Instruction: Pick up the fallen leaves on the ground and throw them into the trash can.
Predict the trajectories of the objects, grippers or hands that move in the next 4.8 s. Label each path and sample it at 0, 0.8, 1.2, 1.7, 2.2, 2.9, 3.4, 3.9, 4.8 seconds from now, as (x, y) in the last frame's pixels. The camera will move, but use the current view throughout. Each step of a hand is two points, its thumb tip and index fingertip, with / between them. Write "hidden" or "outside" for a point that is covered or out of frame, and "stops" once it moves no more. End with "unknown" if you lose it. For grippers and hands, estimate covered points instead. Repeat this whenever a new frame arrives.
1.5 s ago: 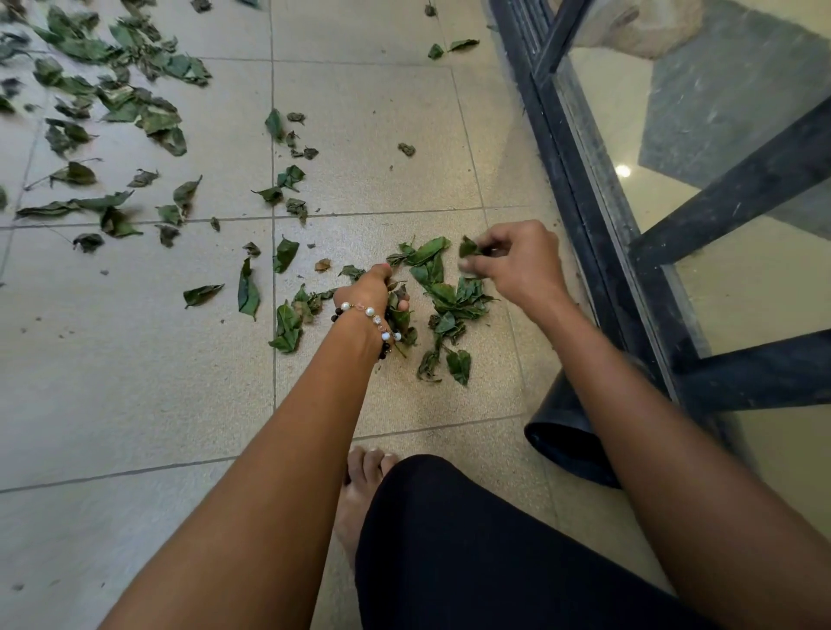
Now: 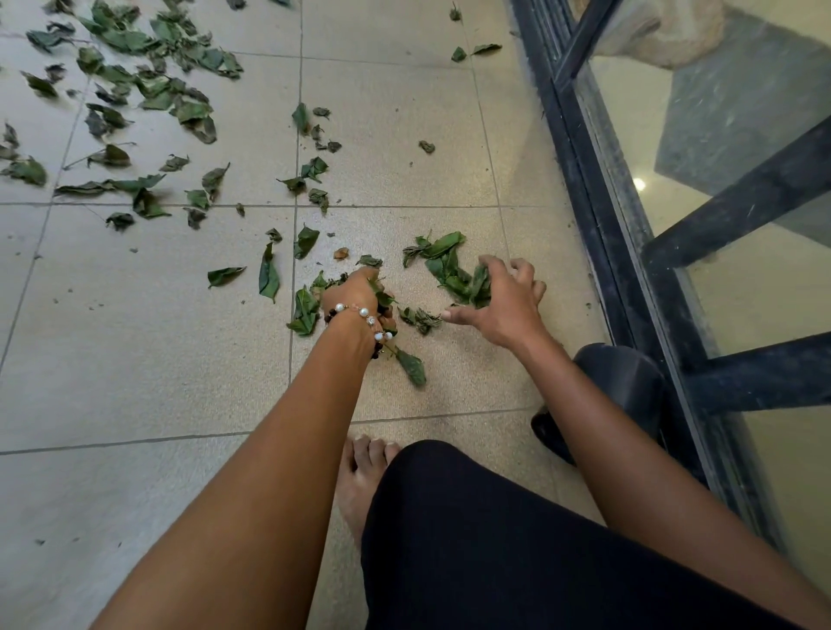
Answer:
first handful of green leaves: (428, 288) (429, 287) (412, 268) outside hidden hidden outside outside outside
left hand: (379, 275)/(373, 289) (384, 271)/(382, 284) (364, 216)/(372, 232) outside unknown
right hand: (443, 307)/(482, 257) (462, 283)/(464, 256) (424, 218)/(416, 199) outside unknown

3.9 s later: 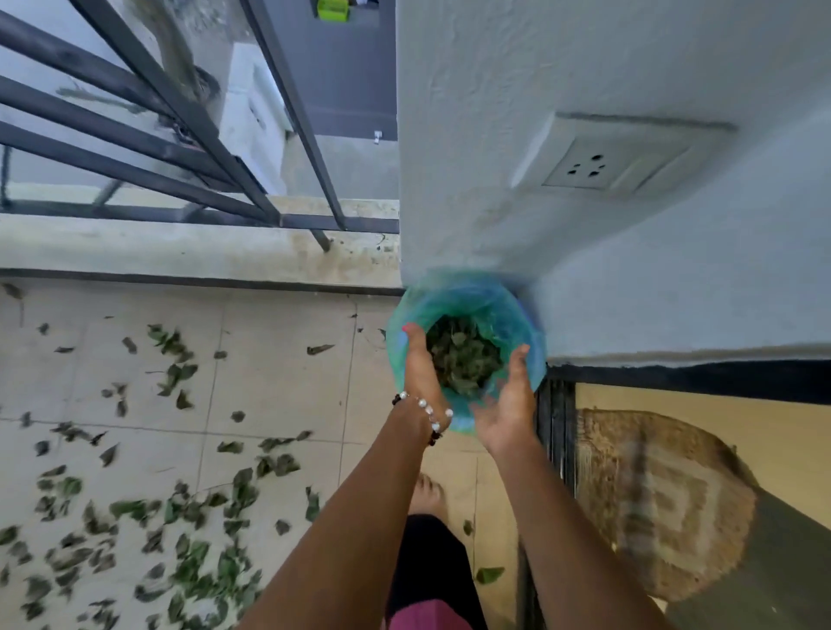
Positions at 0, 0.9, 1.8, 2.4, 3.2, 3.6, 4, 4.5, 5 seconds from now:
left hand: (412, 317)/(456, 336) outside unknown
right hand: (517, 341)/(493, 340) outside unknown

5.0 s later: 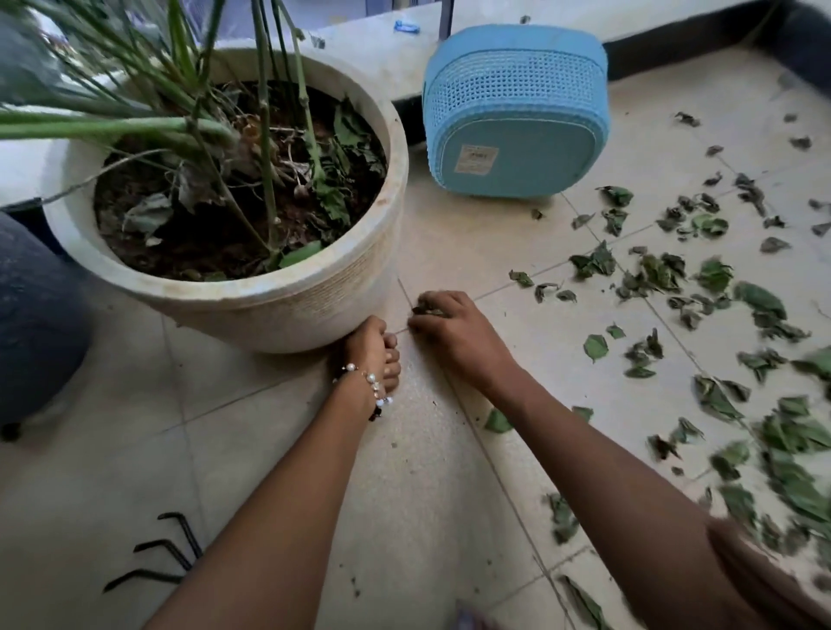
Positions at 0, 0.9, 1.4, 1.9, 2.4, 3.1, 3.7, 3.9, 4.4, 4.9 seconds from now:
left hand: (387, 327)/(390, 341) (411, 353)/(418, 359) (406, 353)/(414, 363) (456, 367)/(474, 388) (478, 332)/(508, 359) (461, 315)/(461, 324) (465, 317)/(465, 323) (464, 317)/(462, 322) (461, 313)/(462, 320) (463, 318)/(468, 324)
right hand: (425, 334)/(415, 322) (452, 341)/(427, 339) (473, 380)/(458, 356) (510, 446)/(498, 436) (503, 383)/(484, 355) (524, 242)/(527, 214) (522, 245)/(531, 212) (512, 253)/(518, 240) (572, 279)/(571, 259) (566, 318)/(555, 306)

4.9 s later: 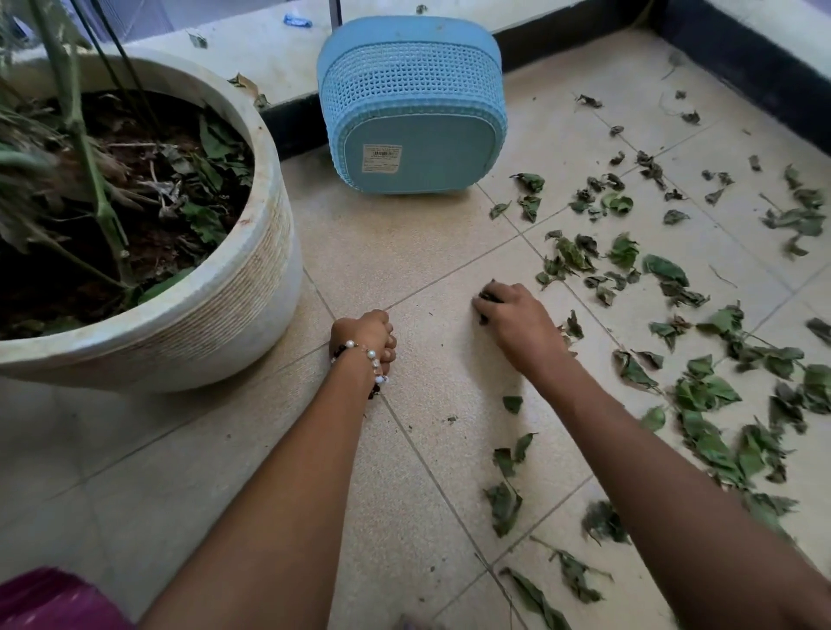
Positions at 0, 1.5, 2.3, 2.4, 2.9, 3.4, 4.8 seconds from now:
second handful of green leaves: hidden (391, 375) (433, 398) (431, 396) (439, 404) (459, 416) (445, 426)
left hand: (388, 322)/(391, 330) (396, 339)/(407, 361) (440, 349)/(438, 380) (438, 349)/(436, 380) (441, 363)/(440, 385) (464, 376)/(465, 398) (449, 379)/(456, 401)
right hand: (490, 309)/(480, 299) (495, 340)/(476, 308) (505, 369)/(512, 319) (496, 373)/(502, 327) (480, 488)/(482, 420) (545, 494)/(521, 479) (480, 513)/(472, 499)

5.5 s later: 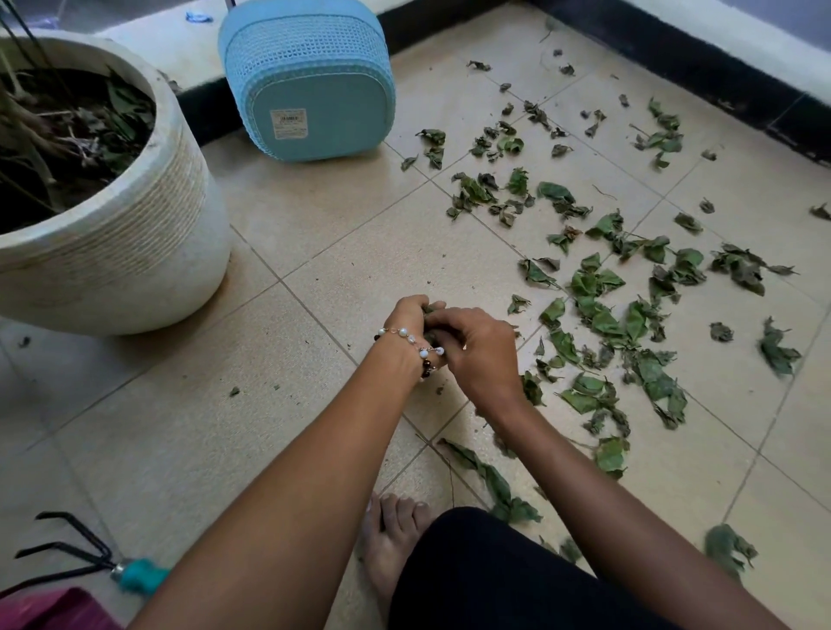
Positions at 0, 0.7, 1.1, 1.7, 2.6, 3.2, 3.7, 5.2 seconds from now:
second handful of green leaves: (431, 325) hidden hidden (497, 200) hidden outside outside hidden
left hand: (435, 302)/(446, 310) (422, 316)/(427, 320) (414, 309)/(418, 318) (450, 144)/(480, 159) unknown
right hand: (437, 332)/(421, 319) (479, 350)/(465, 329) (500, 322)/(497, 310) (536, 176)/(527, 140) unknown

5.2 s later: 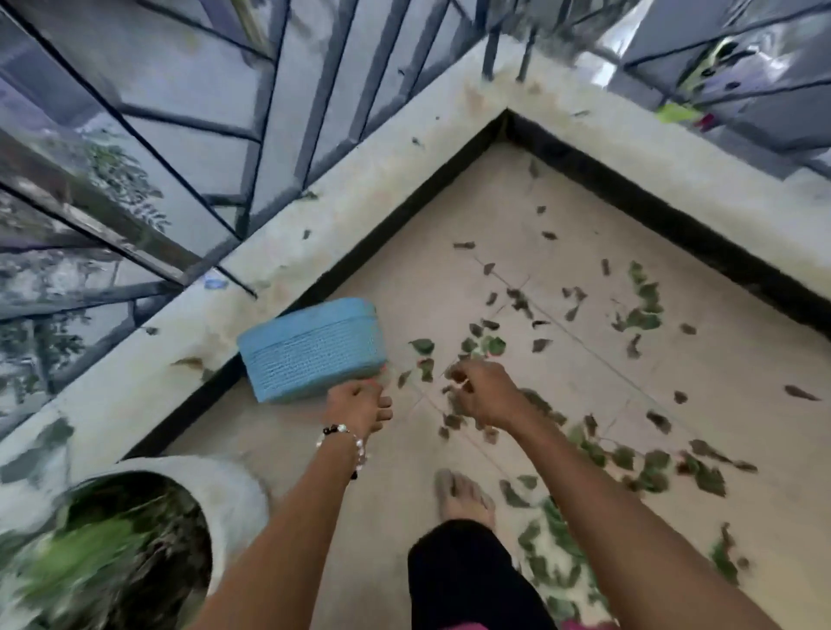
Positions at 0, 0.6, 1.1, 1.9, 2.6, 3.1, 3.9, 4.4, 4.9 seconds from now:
third handful of green leaves: hidden hidden hidden hidden (443, 386) (446, 384) (455, 388) (447, 383) (430, 361)
left hand: (378, 383)/(383, 388) (372, 376)/(386, 385) (387, 368)/(403, 380) (411, 376)/(416, 380) (439, 364)/(457, 366) (443, 375)/(449, 383) (455, 375)/(465, 384) (445, 359)/(450, 370) (429, 346)/(429, 359)
right hand: (456, 392)/(449, 375) (420, 364)/(413, 361) (415, 376)/(409, 369) (439, 434)/(434, 404) (443, 387)/(430, 369) (489, 434)/(467, 397) (460, 391)/(453, 382) (455, 390)/(441, 387) (449, 356)/(466, 321)

